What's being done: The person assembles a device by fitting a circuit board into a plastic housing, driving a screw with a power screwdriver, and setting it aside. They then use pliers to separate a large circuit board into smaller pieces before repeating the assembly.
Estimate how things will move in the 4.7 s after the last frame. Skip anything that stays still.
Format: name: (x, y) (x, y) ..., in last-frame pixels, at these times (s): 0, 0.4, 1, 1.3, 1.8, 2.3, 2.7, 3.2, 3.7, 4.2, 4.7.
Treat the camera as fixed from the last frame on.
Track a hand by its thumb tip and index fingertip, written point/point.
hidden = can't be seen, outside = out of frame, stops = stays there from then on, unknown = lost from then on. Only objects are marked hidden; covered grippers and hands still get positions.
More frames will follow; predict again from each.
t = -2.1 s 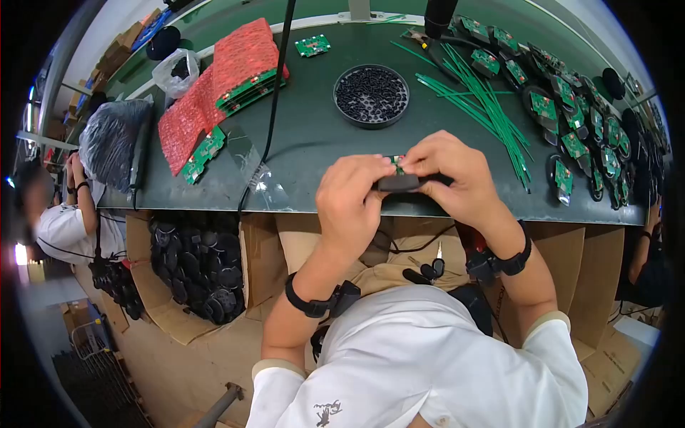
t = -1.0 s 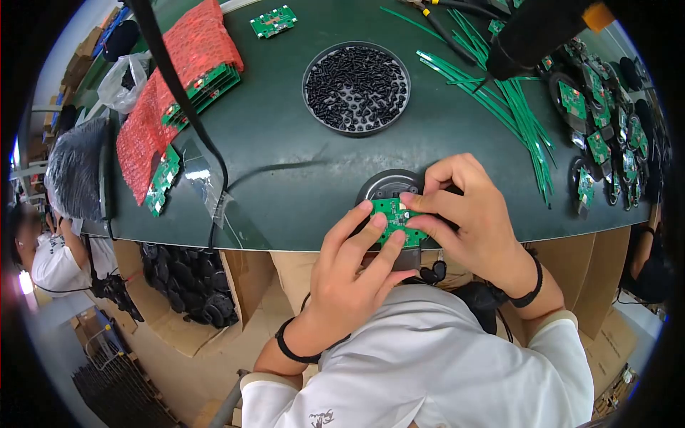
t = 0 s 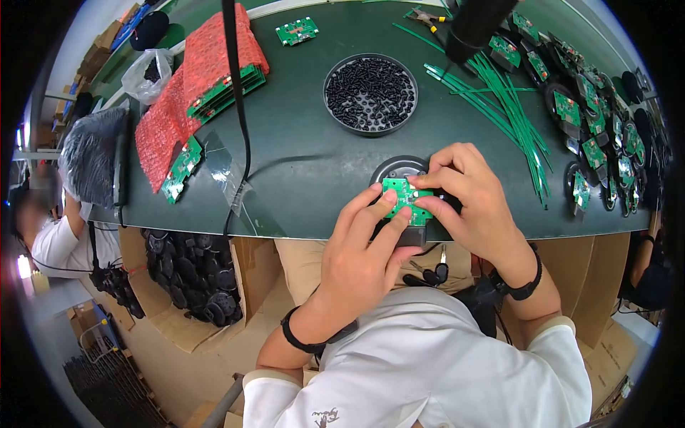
round black plastic housing: (405, 196) (408, 200) (409, 216) (409, 216) (409, 216) (409, 216) (409, 216) (409, 216) (409, 216) (408, 209) (406, 209)
black and orange power screwdriver: (478, 21) (478, 21) (528, 33) (546, 63) (545, 84) (548, 83) (536, 79) (533, 76) (533, 82) (515, 82) (510, 82)
left hand: (411, 249)/(408, 213) (411, 249)/(404, 213) (366, 105)/(361, 100) (365, 97)/(356, 94) (375, 98)/(363, 94) (369, 112)/(369, 108) (390, 200)/(395, 184) (390, 204)/(398, 185) (391, 203)/(392, 183) (421, 252)/(406, 212) (421, 250)/(403, 211)
right hand: (423, 201)/(421, 181) (444, 193)/(451, 176) (493, 41)/outside (566, 77)/(493, 27) (538, 99)/(503, 56) (530, 84)/(503, 50) (487, 102)/(467, 65) (473, 112)/(448, 34) (463, 125)/(438, 68) (419, 129)/(416, 78) (413, 126)/(408, 81)

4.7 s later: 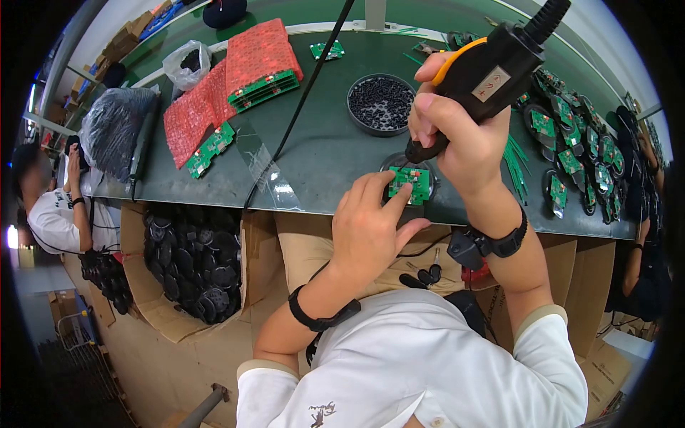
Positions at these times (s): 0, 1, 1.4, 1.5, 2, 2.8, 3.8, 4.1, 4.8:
green circuit board: (410, 185) (410, 184) (410, 184) (410, 185) (411, 185) (409, 184) (417, 198) (421, 203) (541, 179)
round black plastic housing: (409, 185) (409, 184) (409, 184) (409, 184) (410, 185) (408, 185) (415, 193) (421, 197) (542, 180)
black and orange power screwdriver: (479, 86) (471, 86) (473, 85) (472, 86) (464, 78) (444, 94) (453, 17) stops
left hand: (419, 224)/(406, 187) (418, 224)/(407, 188) (417, 224)/(407, 190) (416, 225)/(406, 190) (416, 225)/(407, 193) (416, 223)/(406, 192) (395, 226)/(401, 216) (395, 228)/(405, 222) (383, 188)/(387, 177)
right hand: (420, 95)/(419, 74) (405, 105)/(401, 77) (404, 104)/(402, 76) (404, 104)/(401, 78) (399, 105)/(396, 80) (387, 122)/(388, 106) (442, 198)/(440, 170) (444, 201)/(445, 169) (560, 192)/(561, 175)

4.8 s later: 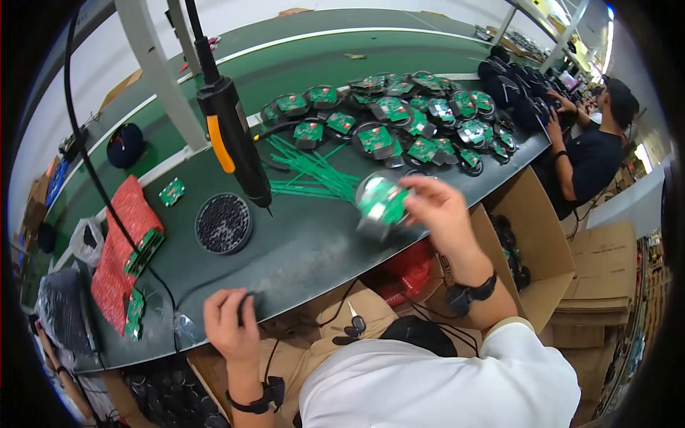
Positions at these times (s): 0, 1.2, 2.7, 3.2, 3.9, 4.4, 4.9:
green circuit board: (171, 192) (171, 192) (171, 192) (201, 225) (276, 291) (291, 277) (295, 277)
round black plastic housing: hidden hidden hidden hidden hidden (137, 384) (157, 326)
left hand: (248, 298)/(240, 292) (237, 293)/(227, 301) (141, 364)/(132, 363) (199, 382)/(189, 379) (211, 358)/(205, 359) (132, 387)/(135, 386) (147, 332)/(134, 316)
right hand: (406, 200)/(400, 182) (403, 182)/(404, 180) (184, 221)/(169, 206) (177, 187)/(165, 186) (278, 289)/(268, 276) (294, 273)/(283, 262) (298, 272)/(292, 262)

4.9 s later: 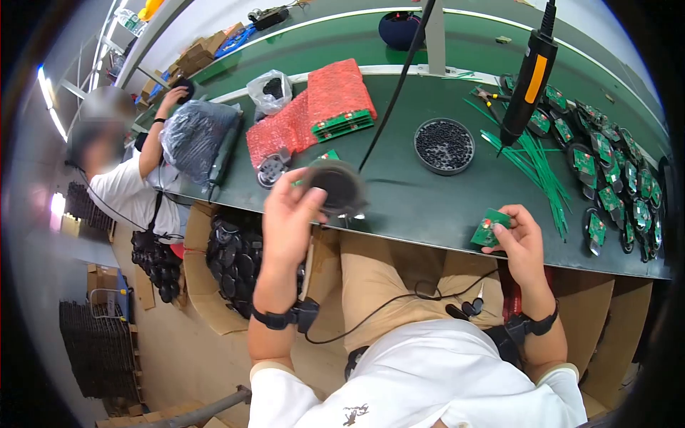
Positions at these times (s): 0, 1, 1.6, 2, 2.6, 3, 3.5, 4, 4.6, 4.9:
green circuit board: (490, 228) (495, 217) (476, 212) (459, 222) (465, 210) stops
round black plastic housing: (334, 188) (449, 209) (457, 218) (458, 223) (467, 220) (467, 224) stops
left hand: (320, 187)/(313, 167) (440, 243)/(442, 215) (455, 255)/(448, 211) (443, 254)/(451, 219) (457, 227)/(457, 209) (450, 228)/(460, 205) (450, 227)/(459, 206) (448, 232)/(454, 218) (464, 237)/(461, 217) (466, 236)/(459, 219)
right hand: (494, 225)/(494, 215) (502, 214)/(510, 209) (481, 212)/(487, 192) (469, 224)/(471, 207) (478, 227)/(472, 208) (477, 230)/(469, 210) (477, 229)/(468, 210) (476, 231)/(466, 215) (480, 230)/(469, 214) (479, 226)/(471, 215)

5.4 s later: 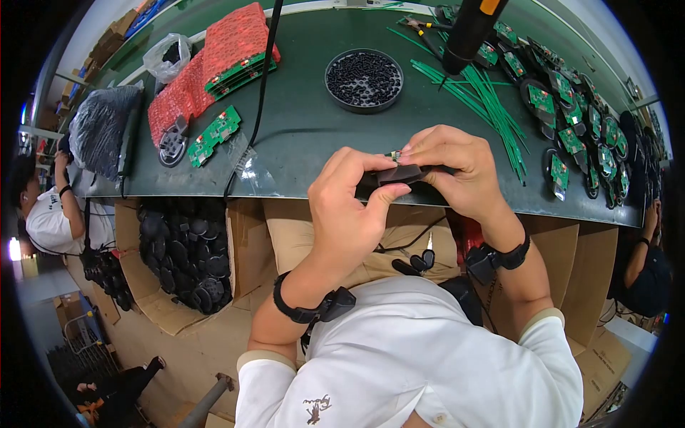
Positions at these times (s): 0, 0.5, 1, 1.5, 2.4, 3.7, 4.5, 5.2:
black and orange power screwdriver: (473, 28) (473, 28) (473, 28) (473, 28) (473, 28) (503, 31) (468, 30) (467, 43)
round black plastic housing: (398, 175) (394, 162) stops
left hand: (401, 186)/(386, 164) (389, 197)/(393, 179) (407, 208)/(395, 178) (410, 206)/(389, 176) (400, 209)/(385, 174) (353, 88)/(354, 81) (374, 150)/(376, 133) (406, 203)/(389, 162)
right hand: (418, 172)/(404, 159) (435, 179)/(412, 170) (414, 163)/(408, 140) (412, 164)/(408, 144) (414, 164)/(408, 141) (474, 35)/(451, 12) (402, 29)/(393, 14) (386, 57)/(382, 30)

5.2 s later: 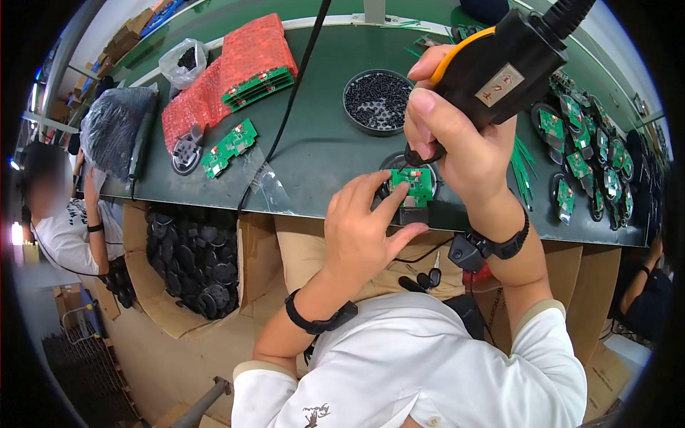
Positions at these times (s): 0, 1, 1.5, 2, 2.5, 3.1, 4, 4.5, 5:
black and orange power screwdriver: (489, 82) (481, 82) (477, 96) (453, 85) outside stops
green circuit board: (412, 186) (411, 187) (411, 188) (411, 187) (413, 193) (498, 201) (620, 196) hidden hidden
round black plastic housing: (410, 187) (409, 187) (409, 188) (410, 188) (413, 190) (499, 200) (620, 200) hidden hidden
long green circuit board panel: (229, 148) (229, 148) (229, 148) (229, 148) (229, 148) (229, 148) (229, 148) (227, 145) (344, 201)
left hand: (417, 227)/(403, 187) (416, 226)/(402, 186) (414, 228)/(398, 189) (416, 228)/(401, 189) (415, 233)/(399, 182) (457, 232)/(459, 183) (362, 182)/(362, 170) (219, 169)/(203, 147) (331, 219)/(323, 214)
right hand: (413, 94)/(409, 65) (394, 109)/(396, 74) (388, 129)/(395, 105) (393, 118)/(388, 89) (508, 127)/(527, 100) (525, 213)/(527, 194) (625, 206)/(630, 204) (397, 226)/(394, 218) (346, 202)/(355, 187)

